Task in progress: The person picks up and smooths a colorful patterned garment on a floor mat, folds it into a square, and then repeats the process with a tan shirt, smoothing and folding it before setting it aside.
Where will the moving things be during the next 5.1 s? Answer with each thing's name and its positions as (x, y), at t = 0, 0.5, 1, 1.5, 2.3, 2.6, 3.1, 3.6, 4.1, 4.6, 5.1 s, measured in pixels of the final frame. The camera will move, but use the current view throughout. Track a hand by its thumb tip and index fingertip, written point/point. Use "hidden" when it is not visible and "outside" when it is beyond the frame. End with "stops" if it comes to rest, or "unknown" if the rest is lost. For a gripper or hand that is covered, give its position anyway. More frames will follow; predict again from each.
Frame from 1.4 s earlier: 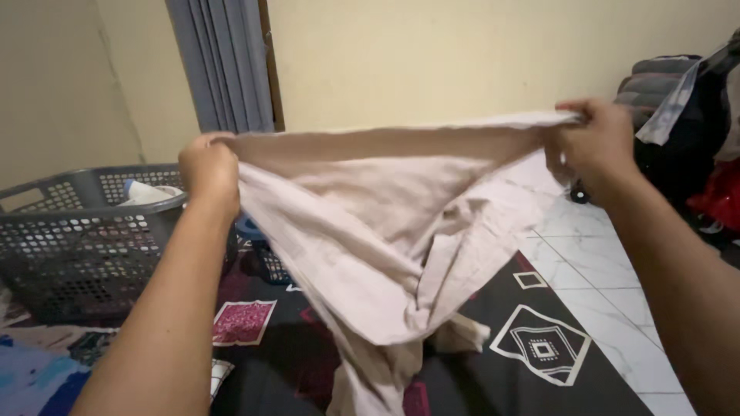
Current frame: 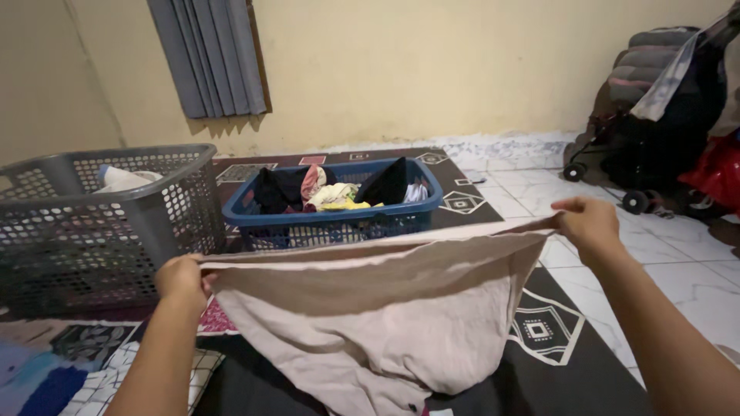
tan shirt: (376, 312) (371, 241) (380, 212) (385, 220) (404, 351) (405, 352) (397, 319) (432, 303) (446, 315) (448, 320) (449, 321)
left hand: (193, 262)/(200, 256) (110, 137)/(167, 137) (46, 92)/(108, 77) (167, 140)/(219, 134) (271, 350)/(281, 350) (329, 355)/(341, 346) (353, 337)/(360, 324) (356, 327)/(358, 317) (366, 353)/(362, 343) (380, 347)/(379, 335) (376, 352)/(378, 344)
right hand: (557, 219)/(554, 208) (665, 98)/(635, 89) outside/(697, 5) (575, 110)/(547, 109) (524, 318)/(524, 302) (349, 387)/(346, 336) (381, 316)/(382, 313) (531, 237)/(530, 234) (590, 272)/(594, 272) (592, 283)/(597, 284) (602, 293)/(605, 293)

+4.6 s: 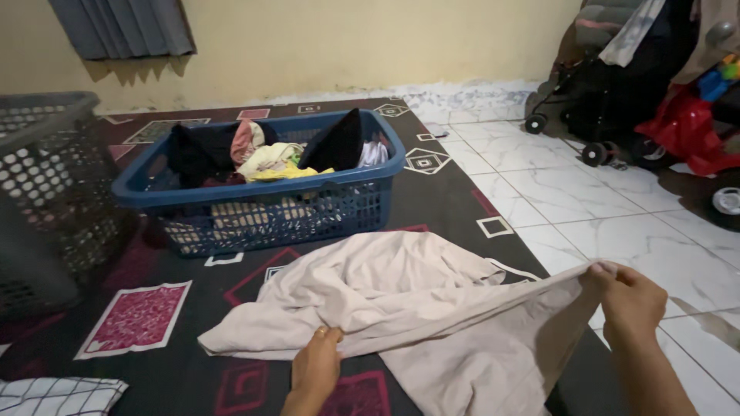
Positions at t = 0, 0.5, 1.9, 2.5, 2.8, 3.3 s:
tan shirt: (422, 318) (423, 318) (360, 300) (346, 224) (294, 196) (327, 350)
left hand: (340, 354)/(338, 339) (336, 359)/(338, 349) outside (72, 168)/(3, 120) outside outside
right hand: (594, 269)/(599, 267) (605, 279)/(606, 277) (731, 104)/(732, 94) (668, 55)/(629, 45) outside/(717, 77) (613, 318)/(605, 321)

